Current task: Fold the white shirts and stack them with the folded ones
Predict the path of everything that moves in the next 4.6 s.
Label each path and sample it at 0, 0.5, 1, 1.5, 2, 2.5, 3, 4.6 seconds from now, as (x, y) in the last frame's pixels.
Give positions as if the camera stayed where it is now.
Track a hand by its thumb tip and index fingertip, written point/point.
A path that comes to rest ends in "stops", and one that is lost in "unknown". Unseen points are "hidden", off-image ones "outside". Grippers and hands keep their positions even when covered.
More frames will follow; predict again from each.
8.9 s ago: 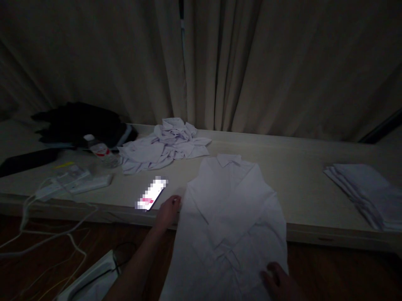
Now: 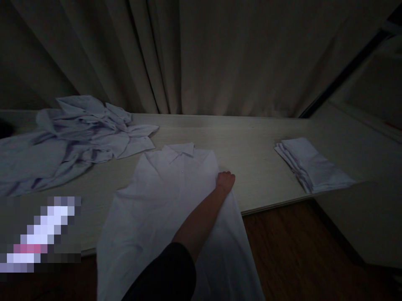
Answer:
white collared shirt: (176, 222) (180, 219) (183, 224) (189, 206) (182, 205) (186, 198) (186, 193) (184, 188)
left hand: (235, 183)/(232, 179) (242, 184)/(239, 181) (216, 172)/(218, 167) (221, 165)/(220, 157) (222, 168)/(218, 154) (150, 146)/(149, 147) (152, 151)/(153, 154) (171, 145)/(166, 148)

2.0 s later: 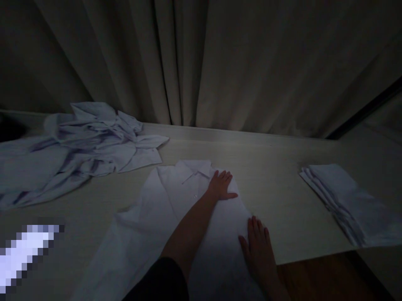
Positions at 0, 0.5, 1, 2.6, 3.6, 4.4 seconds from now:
white collared shirt: (185, 242) (191, 233) (192, 225) (190, 216) (192, 213) (191, 212)
left hand: (239, 196)/(233, 176) (156, 162)/(155, 162) (158, 167)/(159, 170) (180, 161)/(174, 163) unknown
right hand: (240, 237)/(249, 220) (246, 192)/(247, 187) (229, 171)/(229, 174) (200, 160)/(207, 159) (203, 161)/(207, 165) (205, 164)/(204, 161)

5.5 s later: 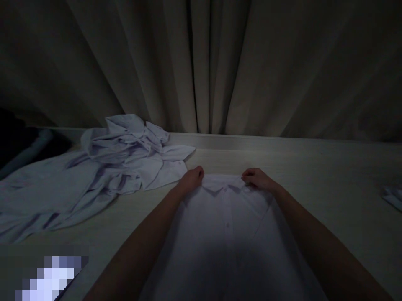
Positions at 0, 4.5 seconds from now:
white collared shirt: (229, 245) outside

